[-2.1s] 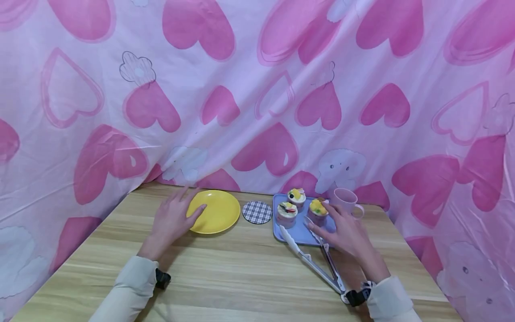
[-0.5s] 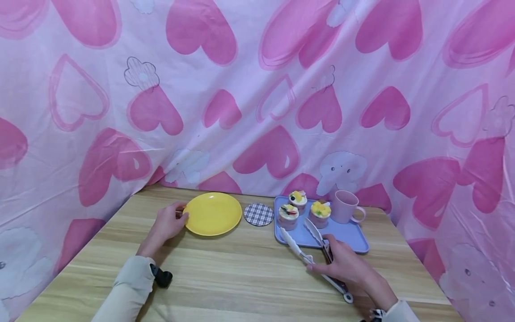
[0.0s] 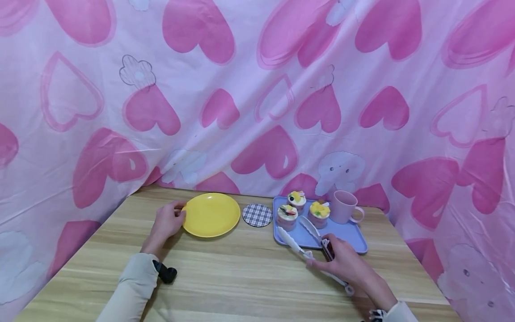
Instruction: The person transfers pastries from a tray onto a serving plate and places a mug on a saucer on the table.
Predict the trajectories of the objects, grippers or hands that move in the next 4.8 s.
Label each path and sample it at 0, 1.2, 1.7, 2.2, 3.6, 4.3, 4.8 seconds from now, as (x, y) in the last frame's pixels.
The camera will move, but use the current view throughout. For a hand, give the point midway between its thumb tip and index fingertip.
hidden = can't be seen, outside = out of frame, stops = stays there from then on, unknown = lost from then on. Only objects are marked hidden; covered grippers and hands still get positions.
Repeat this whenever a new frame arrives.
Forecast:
metal tongs with white tips: (315, 251) (311, 235) (311, 235) (311, 233) (278, 219) (264, 218) (251, 213)
cupcake with red fruit and chocolate topping: (287, 216) (287, 216) (288, 216) (287, 212) (256, 201) (241, 198) (233, 196)
right hand: (316, 252) (317, 240) (316, 240) (314, 235) (279, 225) (265, 220) (255, 217)

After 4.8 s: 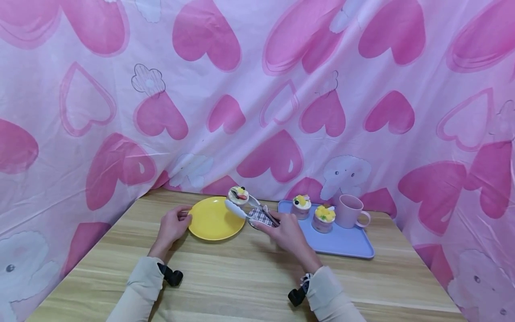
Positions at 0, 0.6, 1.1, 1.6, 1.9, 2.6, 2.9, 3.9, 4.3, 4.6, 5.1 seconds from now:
metal tongs with white tips: (257, 216) (251, 216) (245, 218) (236, 216) (235, 216) (239, 218) (244, 220) (270, 231) (291, 227) (302, 225) (313, 219)
cupcake with red fruit and chocolate topping: (238, 199) (232, 201) (228, 204) (220, 203) stops
right hand: (260, 219) (253, 218) (247, 222) (238, 224) (237, 222) (242, 229) (246, 232) (271, 243) (290, 236) (304, 236) (314, 230)

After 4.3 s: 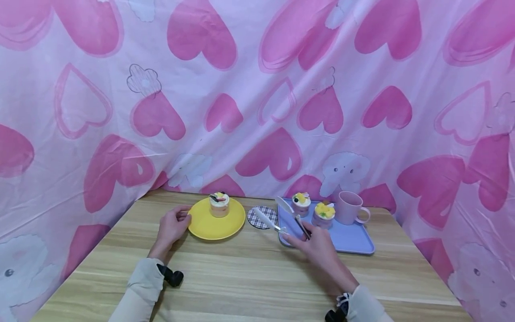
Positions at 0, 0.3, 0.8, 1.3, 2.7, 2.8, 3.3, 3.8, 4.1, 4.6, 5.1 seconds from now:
metal tongs with white tips: (291, 224) (302, 223) (313, 217) (310, 216) (303, 216) (303, 216) (305, 222) (309, 227) stops
right hand: (290, 234) (304, 234) (313, 228) (311, 225) (303, 222) (302, 223) (305, 229) (312, 228) (309, 231) (309, 238) (311, 232)

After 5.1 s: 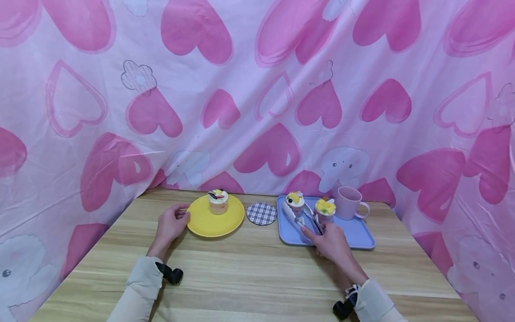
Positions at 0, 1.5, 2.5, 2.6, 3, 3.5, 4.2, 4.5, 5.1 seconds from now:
metal tongs with white tips: (308, 222) (297, 223) (284, 225) (282, 225) (277, 226) (273, 226) (265, 229) (261, 229) (252, 230)
cupcake with blueberry and yellow fruit topping: (295, 203) (280, 204) (265, 206) (264, 206) (257, 207) (254, 207) (246, 211) (241, 211) (231, 212)
right hand: (311, 228) (300, 228) (287, 229) (286, 229) (280, 229) (278, 229) (269, 233) (263, 236) (252, 238)

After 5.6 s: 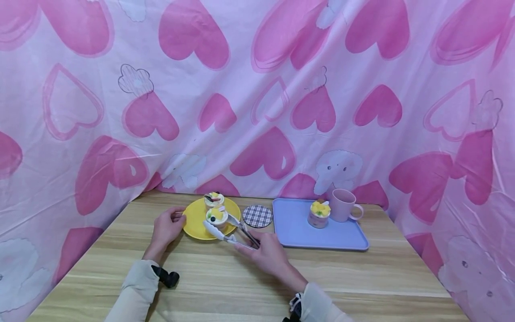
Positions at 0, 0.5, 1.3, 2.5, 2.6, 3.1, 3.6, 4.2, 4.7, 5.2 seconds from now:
metal tongs with white tips: (237, 233) (227, 234) (226, 235) (234, 239) (236, 238) (245, 241) (251, 240) (271, 231) (284, 226) (295, 222)
cupcake with blueberry and yellow fruit topping: (216, 219) (207, 221) stops
right hand: (239, 241) (230, 249) (229, 250) (237, 253) (239, 253) (247, 255) (254, 253) (273, 240) (290, 232) (299, 230)

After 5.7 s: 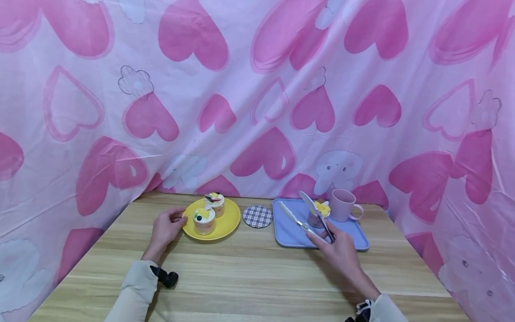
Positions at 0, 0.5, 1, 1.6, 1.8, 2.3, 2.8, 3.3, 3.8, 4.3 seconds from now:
metal tongs with white tips: (312, 221) (324, 218) (332, 219) (332, 224) (333, 225) (332, 226) (331, 225) (325, 225) (316, 224) (309, 222)
cupcake with yellow and green fruit topping: (319, 213) (319, 213) (319, 213) (319, 213) (319, 213) (320, 212) (319, 211) (312, 212) (302, 209) (295, 207)
right hand: (316, 228) (327, 230) (335, 228) (337, 231) (336, 233) (338, 232) (337, 231) (331, 232) (322, 229) (314, 227)

